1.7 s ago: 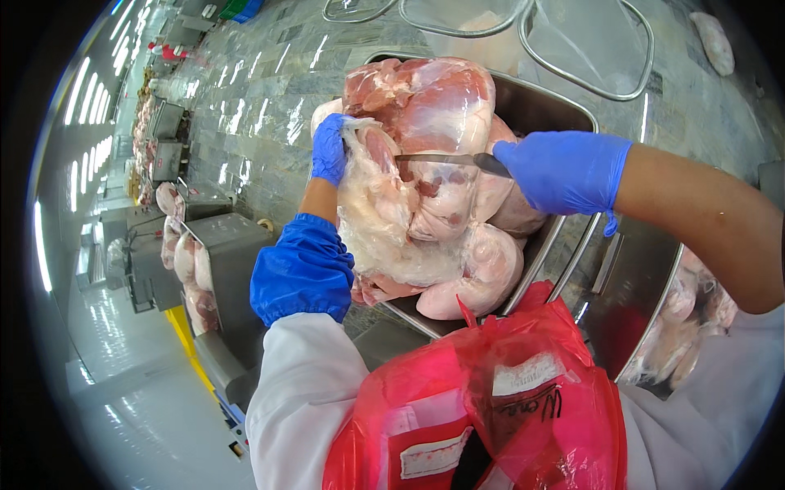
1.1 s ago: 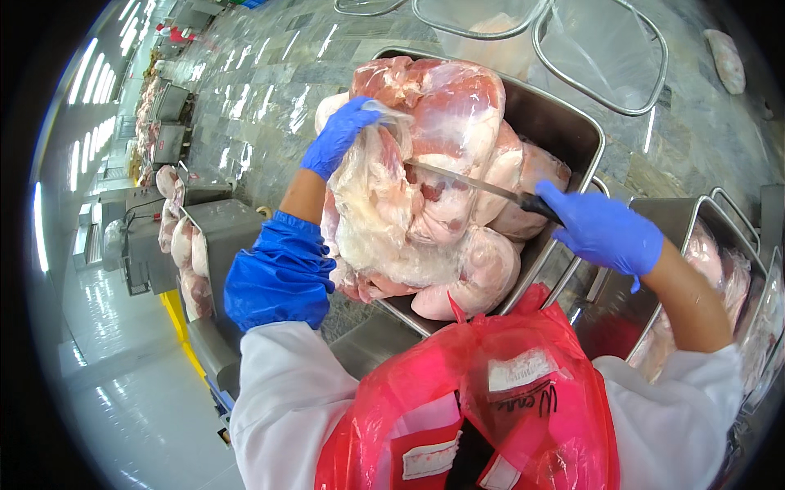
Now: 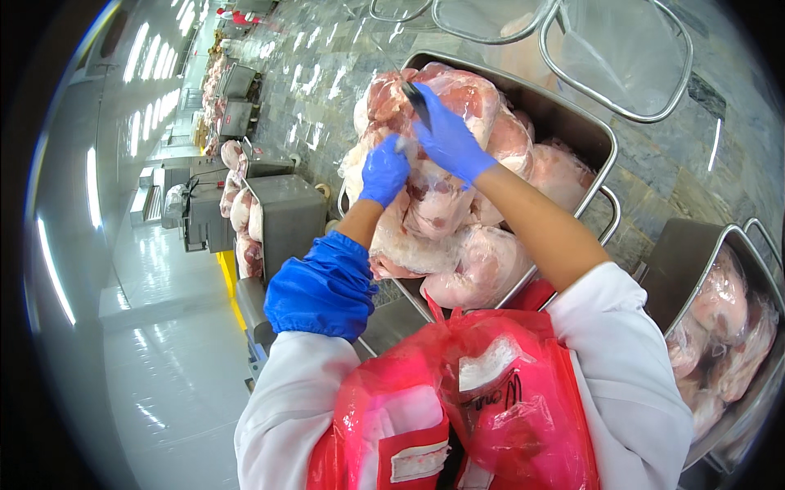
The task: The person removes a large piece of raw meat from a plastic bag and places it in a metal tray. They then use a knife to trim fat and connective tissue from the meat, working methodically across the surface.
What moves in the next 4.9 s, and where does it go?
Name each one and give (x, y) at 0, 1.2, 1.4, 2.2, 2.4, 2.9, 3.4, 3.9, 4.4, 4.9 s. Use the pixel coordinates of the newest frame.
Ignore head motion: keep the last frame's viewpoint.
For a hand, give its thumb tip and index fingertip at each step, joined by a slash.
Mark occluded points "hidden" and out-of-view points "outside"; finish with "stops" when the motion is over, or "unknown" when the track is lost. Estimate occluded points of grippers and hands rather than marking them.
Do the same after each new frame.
black-handled knife: (411, 93) (401, 87) (409, 79) (413, 85) (412, 84) (421, 83) (496, 210) (481, 240) (386, 68) (388, 79)
pale flap of fat and membrane: (386, 220) (371, 192) (381, 184) (377, 203) (372, 172) (377, 195) (374, 205) (375, 205) (382, 215) (380, 223)
left hand: (402, 153)/(402, 145) (342, 130)/(350, 116) (375, 107)/(381, 93) (384, 175)/(386, 150) (404, 212)/(409, 193) (365, 204)/(366, 182) (391, 130)/(396, 99) (389, 133)/(397, 124) (392, 136)/(394, 133) (380, 168)/(379, 171)
right hand: (419, 125)/(422, 85) (416, 132)/(419, 102) (418, 127)/(422, 97) (422, 132)/(428, 104) (422, 130)/(427, 100) (428, 133)/(431, 104) (516, 308)/(521, 269) (506, 310)/(512, 274) (389, 112)/(401, 94) (391, 125)/(405, 101)

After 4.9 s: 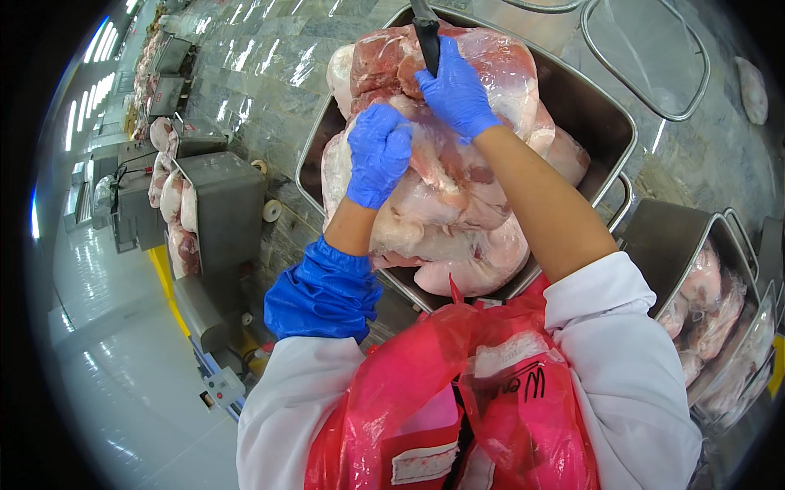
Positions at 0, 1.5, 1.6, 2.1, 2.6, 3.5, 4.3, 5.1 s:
black-handled knife: (422, 15) (552, 196) (555, 214) (550, 227) (536, 203) (537, 230) (493, 231) (511, 247)
large piece of raw meat: (456, 120) (465, 104) stops
pale flap of fat and membrane: (411, 202) (398, 197) (398, 195) (379, 187) (382, 180) (377, 172) (360, 165) (375, 171)
left hand: (404, 126)/(399, 130) (400, 159)/(401, 145) (397, 147)/(399, 131) (356, 88)/(354, 74) (349, 103)/(349, 94) (345, 110)/(345, 102) (327, 109)/(327, 101) (345, 112)/(341, 106)
right hand: (416, 73)/(435, 46) (605, 262)/(598, 212) (614, 274)/(605, 222) (615, 292)/(596, 234) (612, 278)/(575, 218) (600, 304)/(575, 239) (537, 279)/(523, 250) (533, 316)/(526, 280)

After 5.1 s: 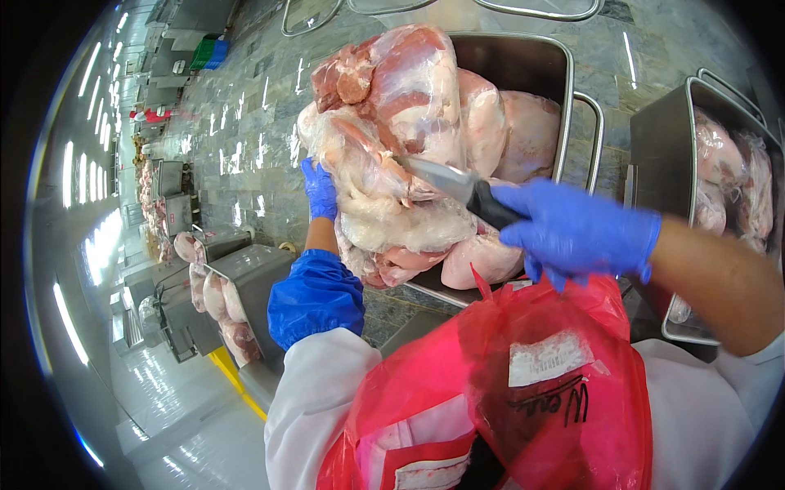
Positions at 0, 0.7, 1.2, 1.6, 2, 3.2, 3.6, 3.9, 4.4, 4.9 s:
black-handled knife: (461, 186) (484, 181) (461, 217) (447, 188) (477, 188) (483, 183) (483, 177) (486, 179) (491, 180) (460, 156)
pale flap of fat and membrane: (365, 198) (363, 203) (368, 196) (364, 201) (371, 208) (364, 194) (365, 204) (371, 208) (371, 217) (376, 210)
left hand: (320, 160)/(317, 158) (312, 168)/(311, 164) (320, 160)/(315, 158) (315, 159)/(315, 155) (374, 142)/(370, 124) (336, 102)/(334, 110) (348, 129)/(342, 131) (344, 125)/(340, 125) (326, 123)/(320, 122) (323, 126)/(334, 122)
right hand: (513, 239)/(500, 215) (542, 227)/(518, 203) (498, 277)/(497, 225) (488, 240)/(483, 190) (544, 241)/(523, 190) (563, 224)/(527, 172) (566, 217)/(529, 165) (565, 221)/(529, 165) (573, 227)/(534, 169) (546, 196)/(498, 154)

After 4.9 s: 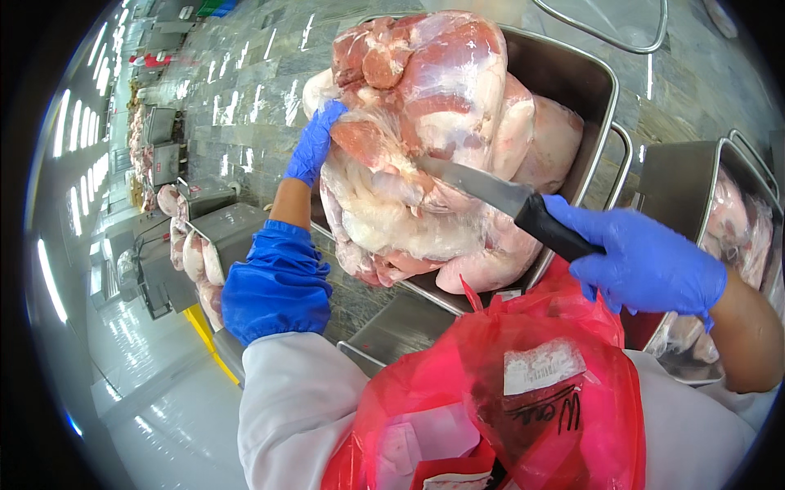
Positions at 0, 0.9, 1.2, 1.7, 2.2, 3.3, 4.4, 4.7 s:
black-handled knife: (505, 197) (503, 214) (480, 232) (513, 227) (482, 224) (477, 224) (459, 214) (498, 199)
left hand: (335, 106)/(346, 101) (328, 113)/(349, 117) (331, 111)/(350, 113) (326, 114)/(346, 114) (323, 113)/(338, 111) (351, 137)/(347, 112) stops
right hand: (587, 269)/(544, 202) (561, 293)/(538, 235) (522, 303)/(519, 244) (577, 293)/(553, 229) (545, 276)/(522, 230) (525, 297)/(522, 240) (493, 278)/(496, 226) (568, 261)/(542, 201)

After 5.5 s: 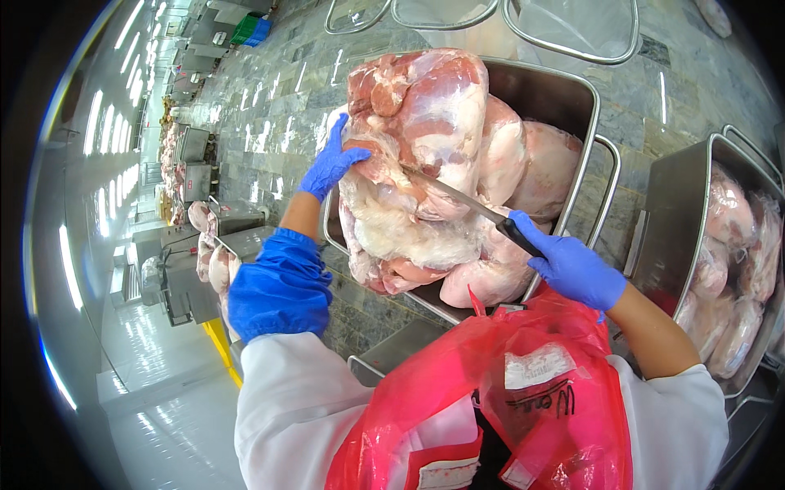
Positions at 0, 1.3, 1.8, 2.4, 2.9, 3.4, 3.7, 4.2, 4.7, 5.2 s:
black-handled knife: (481, 209) (496, 211) (488, 209) (491, 211) (500, 206) (490, 204) (493, 201) (500, 208) (415, 177) (396, 171)
large piece of raw meat: (422, 127) (422, 127) (422, 127) (422, 127) (422, 127) (422, 127) (422, 127) (414, 129) (410, 121) (410, 117)
pale flap of fat and membrane: (392, 225) (389, 228) (382, 219) (388, 227) (389, 214) (382, 210) (391, 211) (394, 209) (397, 217) (398, 215)
left hand: (368, 152)/(362, 123) (367, 148)/(367, 154) (329, 141)/(330, 138) (340, 163)/(343, 159) (345, 154)/(346, 153) (332, 124)/(328, 117) (354, 141)/(347, 131) (347, 176)/(351, 171) (345, 173)/(357, 167) (349, 173)/(359, 171)
right hand: (539, 264)/(523, 215) (560, 261)/(537, 206) (559, 262)/(536, 205) (554, 261)/(530, 207) (566, 249)/(541, 201) (561, 250)/(536, 202) (563, 249)/(538, 199) (569, 267)/(554, 212) (466, 237)/(467, 203) (446, 208)/(423, 170)

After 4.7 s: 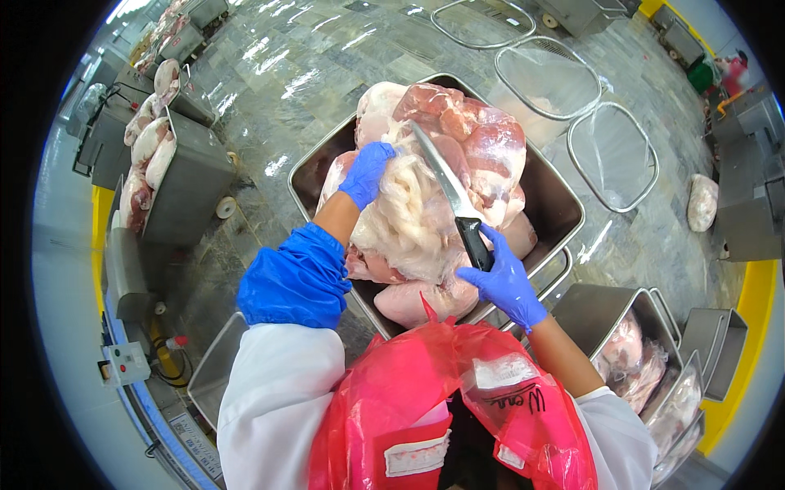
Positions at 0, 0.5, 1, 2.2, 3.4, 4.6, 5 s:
black-handled knife: (456, 196) (440, 180) (443, 176) (423, 318) (665, 171) (537, 235) (515, 252)
large piece of raw meat: (466, 149) (463, 145) (439, 163) (454, 141) (454, 141) (445, 166) (447, 159)
pale flap of fat and membrane: (407, 214) (406, 213) (337, 229) (378, 237) (640, 116) hidden hidden
left hand: (392, 147)/(402, 150) (391, 150)/(399, 154) (261, 216)/(265, 199) (374, 252)/(369, 223) (647, 105)/(638, 81) (414, 229)/(395, 196) (436, 203)/(395, 173)
right hand: (473, 266)/(480, 241) (463, 235)/(465, 195) (469, 230)/(467, 192) (451, 363)/(449, 324) (658, 219)/(672, 191) (589, 284)/(571, 250) (561, 290)/(538, 258)

